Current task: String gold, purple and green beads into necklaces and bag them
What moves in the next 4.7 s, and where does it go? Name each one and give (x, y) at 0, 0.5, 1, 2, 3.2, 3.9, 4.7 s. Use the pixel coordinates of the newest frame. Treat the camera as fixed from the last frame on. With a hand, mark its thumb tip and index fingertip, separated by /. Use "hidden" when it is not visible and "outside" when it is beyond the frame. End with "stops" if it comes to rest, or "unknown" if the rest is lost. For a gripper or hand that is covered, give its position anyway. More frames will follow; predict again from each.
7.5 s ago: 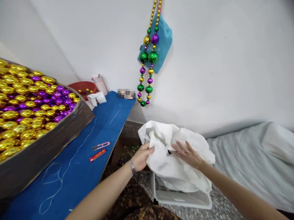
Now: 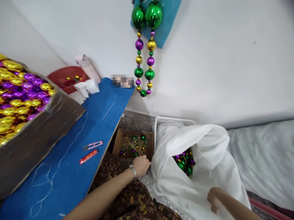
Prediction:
white thread: (50, 177) (50, 177) (50, 177) (39, 186) outside outside outside
left hand: (150, 160)/(147, 164) (146, 174)/(147, 173) (110, 206)/(116, 195) outside outside outside outside

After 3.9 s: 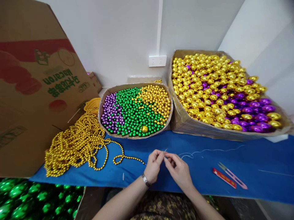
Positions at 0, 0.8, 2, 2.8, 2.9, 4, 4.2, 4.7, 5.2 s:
white thread: (181, 155) (183, 157) (183, 159) (185, 158) (185, 158) (186, 158) (186, 157) (178, 159) (187, 157)
left hand: (163, 151)/(165, 154) (165, 155)/(165, 158) (165, 159)/(165, 162) (166, 154)/(167, 159) (166, 154)/(167, 158) (168, 157)/(168, 160) (167, 157)/(167, 160) (167, 156)/(167, 159) (166, 158)/(170, 158)
right hand: (167, 157)/(165, 155) (167, 160)/(163, 160) (167, 157)/(164, 155) (170, 150)/(167, 154) (169, 149)/(167, 153) (171, 156)/(167, 156) (170, 156)/(166, 156) (174, 157)/(170, 152) (171, 158)/(168, 157)

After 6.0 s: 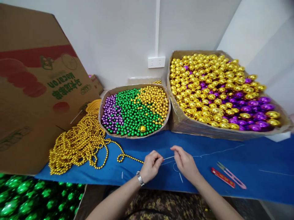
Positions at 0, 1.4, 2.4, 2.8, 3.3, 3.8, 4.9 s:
white thread: (177, 159) (180, 155) (186, 154) stops
strand of small gold beads: (125, 155) (125, 155) (151, 174) (151, 176) (150, 176) (152, 174) (164, 153)
left hand: (163, 157)/(164, 162) (168, 160)/(169, 167) (125, 175)/(127, 173) (122, 175)/(123, 174) (119, 175)/(123, 175) (122, 173)/(125, 174) (128, 152)/(128, 155)
right hand: (174, 152)/(168, 147) (170, 162)/(164, 154) (184, 173)/(183, 178) (183, 176)/(184, 179) (182, 176)/(183, 179) (184, 174)/(184, 178) (164, 149)/(165, 149)

